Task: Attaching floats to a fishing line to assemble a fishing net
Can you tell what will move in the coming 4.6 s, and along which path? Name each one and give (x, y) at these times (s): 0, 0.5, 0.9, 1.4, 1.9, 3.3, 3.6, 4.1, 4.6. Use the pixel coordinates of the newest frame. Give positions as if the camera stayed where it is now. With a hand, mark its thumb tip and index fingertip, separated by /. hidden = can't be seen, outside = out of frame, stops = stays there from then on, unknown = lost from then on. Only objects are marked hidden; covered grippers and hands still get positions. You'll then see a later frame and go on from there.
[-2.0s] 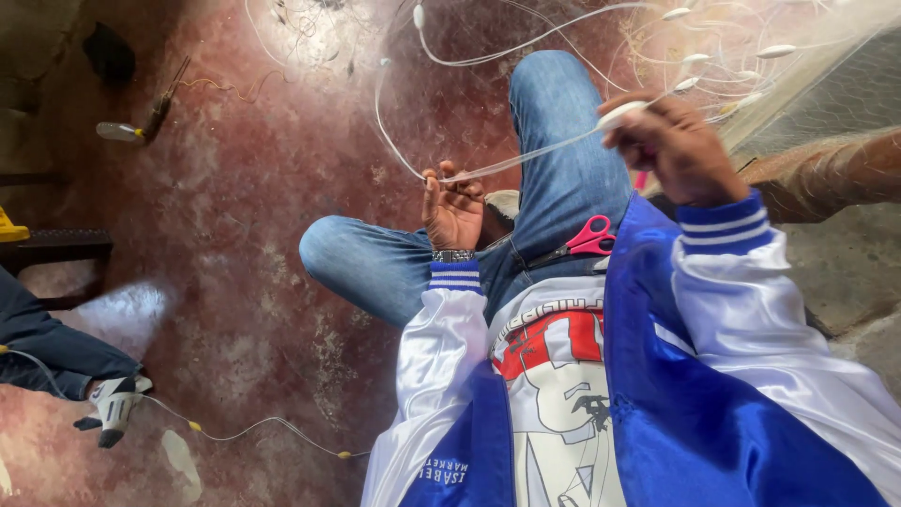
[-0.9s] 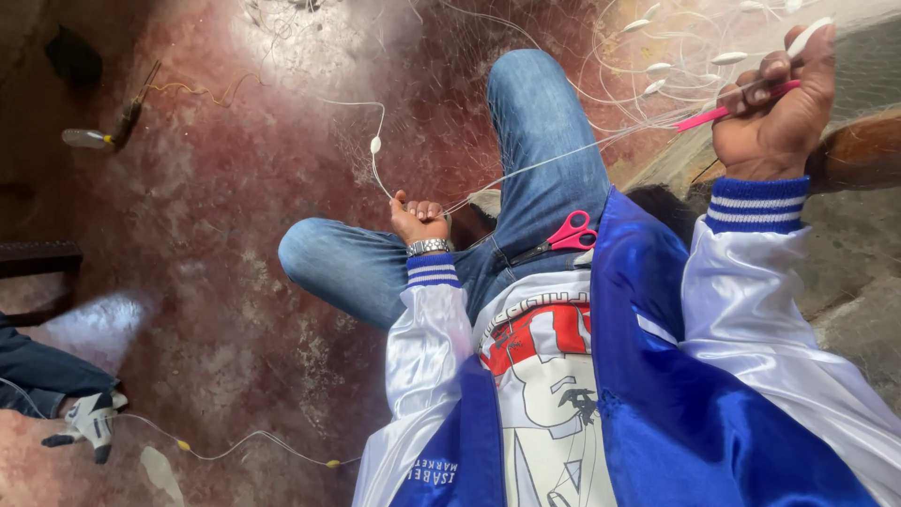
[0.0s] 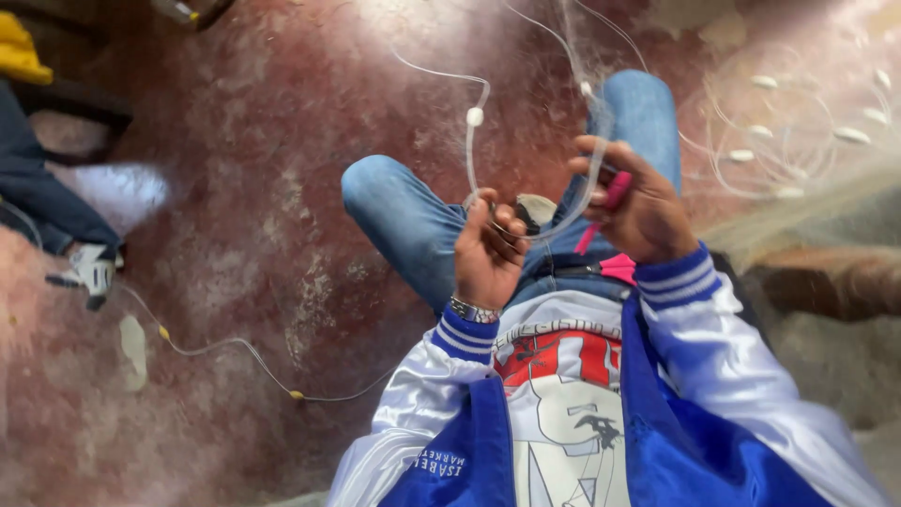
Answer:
pink netting needle: (605, 208) (657, 198) (634, 228) (667, 231) (685, 220) (786, 207) (791, 205) (805, 201) (680, 236)
fishing net line with white floats: (542, 234) (506, 193) (479, 226) (502, 224) (507, 248) (524, 260) (530, 250) (542, 223) (471, 246)
left hand: (480, 203)/(491, 193) (357, 220)/(358, 213) (288, 276)/(302, 262) (301, 277)/(319, 276) (282, 300)/(295, 310) (283, 307)/(291, 313) (265, 326)/(271, 312) (289, 317)/(295, 307) (368, 290)/(379, 276)
right hand: (617, 145)/(578, 141) (713, 135)/(698, 126) (654, 166)/(655, 163) (693, 171)/(689, 164) (722, 156)/(719, 161) (845, 151)/(844, 168) (852, 145)/(850, 157) (876, 143)/(864, 144) (676, 180)/(664, 172)

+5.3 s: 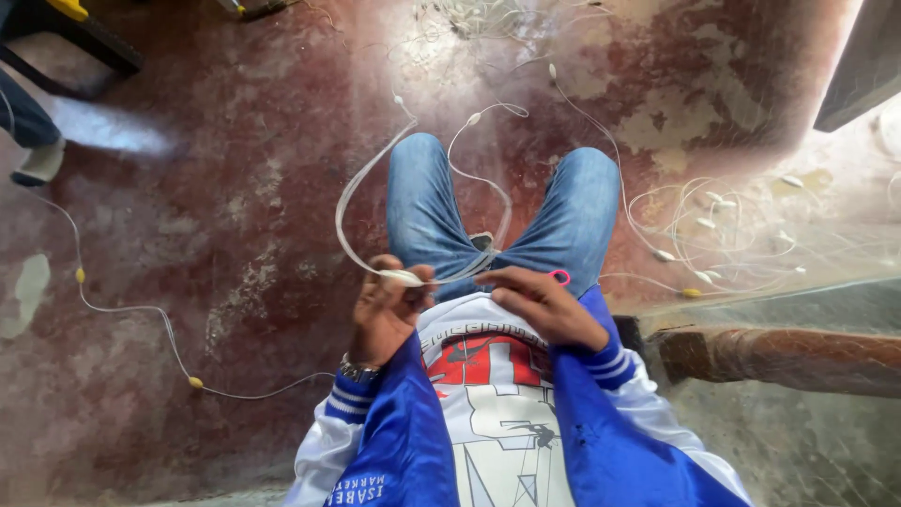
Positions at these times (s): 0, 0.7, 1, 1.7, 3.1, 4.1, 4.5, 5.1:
pink netting needle: hidden hidden (574, 345) (647, 276) (720, 271) (720, 271) (709, 274) (721, 273)
fishing net line with white floats: (458, 275) (428, 280) (411, 297) (428, 238) (478, 229) (464, 231) (463, 231) (471, 235)
left hand: (395, 282)/(395, 265) (326, 203)/(318, 200) (213, 214)/(219, 219) (211, 247)/(209, 243) (246, 202)/(276, 202) (225, 207)/(237, 209) (229, 213)/(236, 201) (225, 214)/(228, 193)
right hand: (493, 295)/(475, 277) (574, 327)/(533, 308) (651, 366)/(605, 353) (744, 232)/(703, 238) (738, 231)/(738, 230) (678, 264)/(676, 265) (641, 207)/(639, 211) (779, 248)/(774, 251)

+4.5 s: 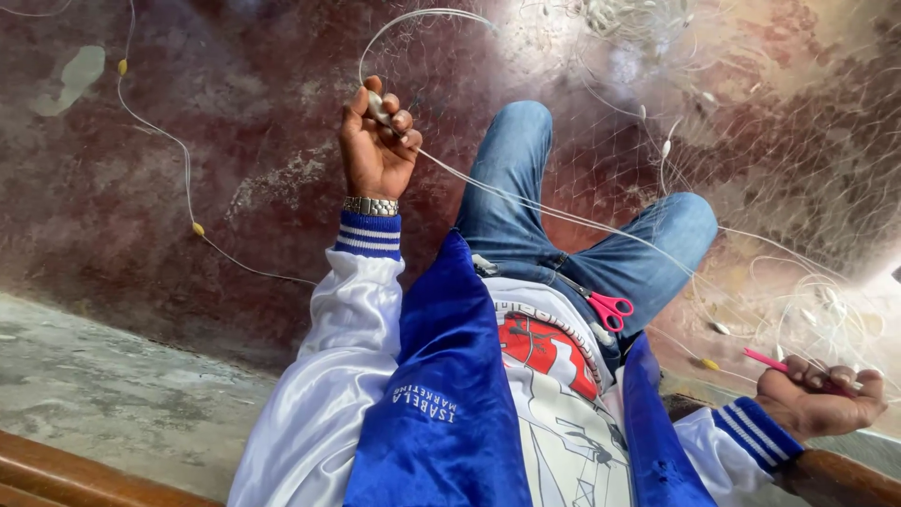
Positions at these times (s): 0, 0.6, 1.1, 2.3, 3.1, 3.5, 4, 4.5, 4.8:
pink netting needle: (788, 369) (792, 372) (802, 381) (810, 388) (589, 301) (610, 296) (660, 302) (738, 328) (660, 315)
fishing net line with white floats: (577, 220) (589, 228) (597, 246) (603, 223) (588, 257) (614, 249) (617, 228) (625, 236) (649, 219)
left hand: (364, 91)/(375, 83) (365, 91)/(376, 71) (423, 119)/(405, 107) (405, 88)/(417, 81) (588, 185)/(594, 186) (593, 196)/(600, 187) (537, 175)/(529, 172) (511, 178)/(502, 172) (589, 196)/(582, 186)
right hand: (750, 277)/(747, 279) (867, 376)/(860, 377) (888, 391)/(870, 391) (788, 392)/(790, 397) (596, 273)/(578, 248) (650, 273)/(635, 256) (716, 296)/(694, 283) (804, 314)/(800, 317) (691, 269)/(676, 267)

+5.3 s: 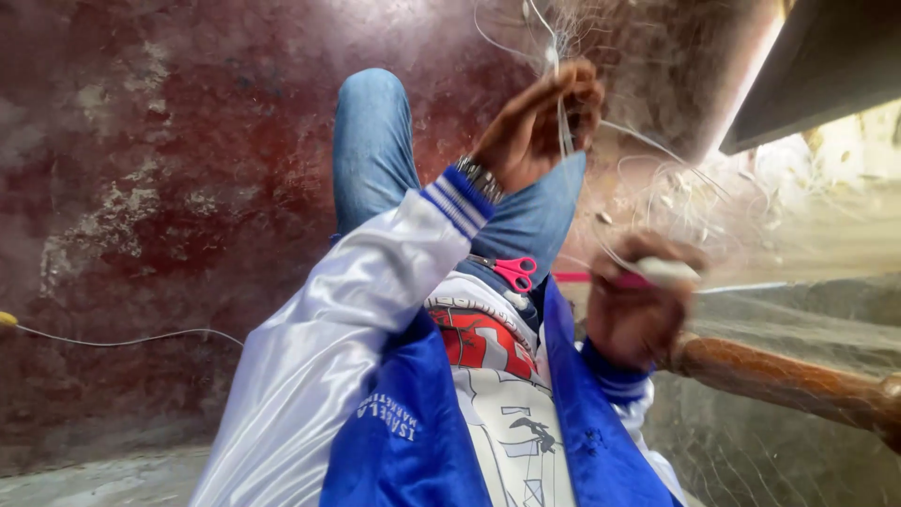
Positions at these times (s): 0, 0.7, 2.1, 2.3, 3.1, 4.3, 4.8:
pink netting needle: (608, 279) (687, 281) (654, 264) (659, 265) (625, 236) (796, 286) (743, 224)
fishing net line with white floats: (584, 211) (489, 90) (427, 153) (435, 155) (498, 69) (774, 92) (669, 24)
left hand: (569, 77)/(592, 75) outside (40, 29)/(60, 55) (97, 41)/(110, 62) (366, 67)/(367, 54) outside outside
right hand: (673, 281)/(692, 264) (796, 284)/(784, 265) (729, 249)/(711, 241) (739, 254)/(719, 245) (690, 200)/(662, 185) outside (852, 197)/(857, 175)

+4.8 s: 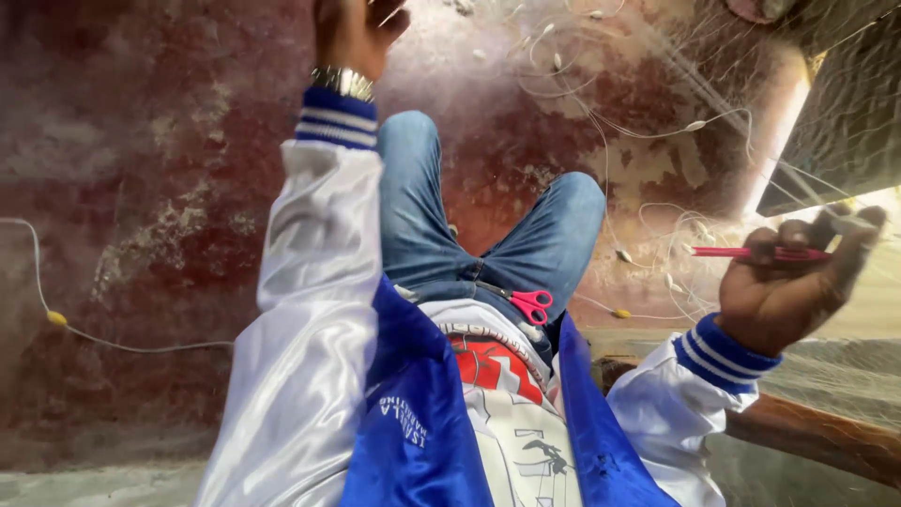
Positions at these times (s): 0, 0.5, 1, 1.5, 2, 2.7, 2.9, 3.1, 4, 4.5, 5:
pink netting needle: (760, 253) (691, 265) (746, 294) (728, 294) (713, 292) (717, 293) (720, 295) (727, 298) (744, 300) (570, 264) (598, 292)
fishing net line with white floats: (683, 70) (497, 157) (525, 170) (515, 166) (498, 180) (504, 196) (504, 197) (509, 195) (522, 161) (535, 194) (527, 201)
left hand: outside (190, 77)/(203, 56) (235, 98)/(278, 81) (204, 83)/(237, 89) (217, 115)/(235, 121) (227, 131)/(245, 132) (231, 131)/(250, 131) (237, 133)/(257, 136) (274, 145)/(281, 140) (497, 190)/(491, 184) (462, 111)/(456, 99)
right hand: (865, 229)/(870, 210) (758, 240)/(754, 234) (830, 279)/(831, 263) (797, 275)/(810, 260) (776, 271)/(789, 256) (789, 279)/(802, 268) (789, 278)/(803, 266) (791, 276)/(806, 264) (818, 276)/(825, 267) (590, 210)/(586, 195) (638, 275)/(622, 266)

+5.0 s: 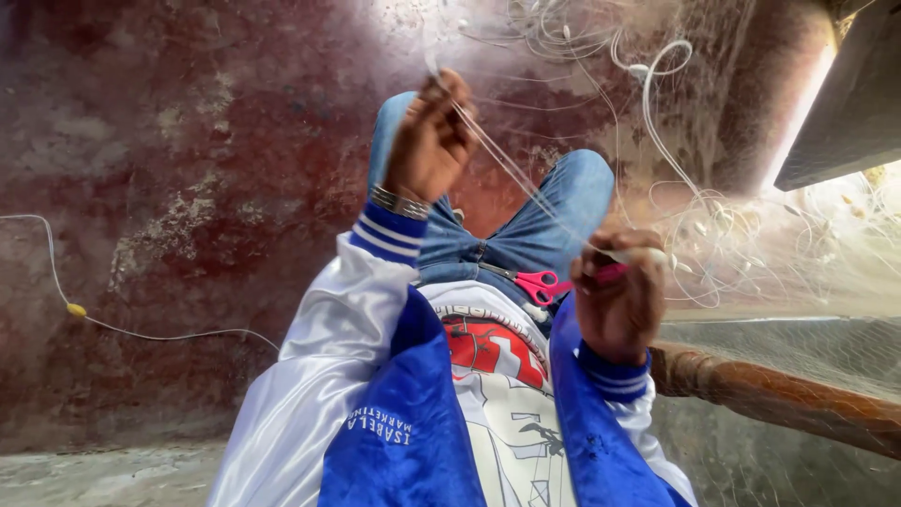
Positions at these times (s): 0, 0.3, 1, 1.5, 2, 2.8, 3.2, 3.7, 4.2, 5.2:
pink netting needle: (598, 276) (700, 330) (732, 297) (696, 277) (707, 283) (560, 220) (512, 241) (623, 244) (618, 263) (583, 275)
fishing net line with white floats: (524, 183) (531, 157) (525, 164) (503, 193) (499, 201) (453, 267) (481, 294) (465, 199) (467, 185) (397, 130)
left hand: (455, 92)/(449, 79) (290, 7)/(306, 18) (240, 45)/(263, 54) (242, 112)/(246, 114) (224, 115)/(238, 120) (279, 192)/(302, 174) (340, 274)/(346, 225) (113, 144)/(138, 117) (214, 118)/(218, 116) (107, 65)/(115, 81)
right hand: (639, 257)/(623, 248) (829, 345)/(797, 327) (833, 282)/(815, 277) (766, 253)/(750, 251) (782, 261)/(763, 258) (659, 176)/(578, 142) (567, 169)/(484, 181) (690, 215)/(699, 195) (668, 231)/(668, 221) (605, 226)/(582, 217)

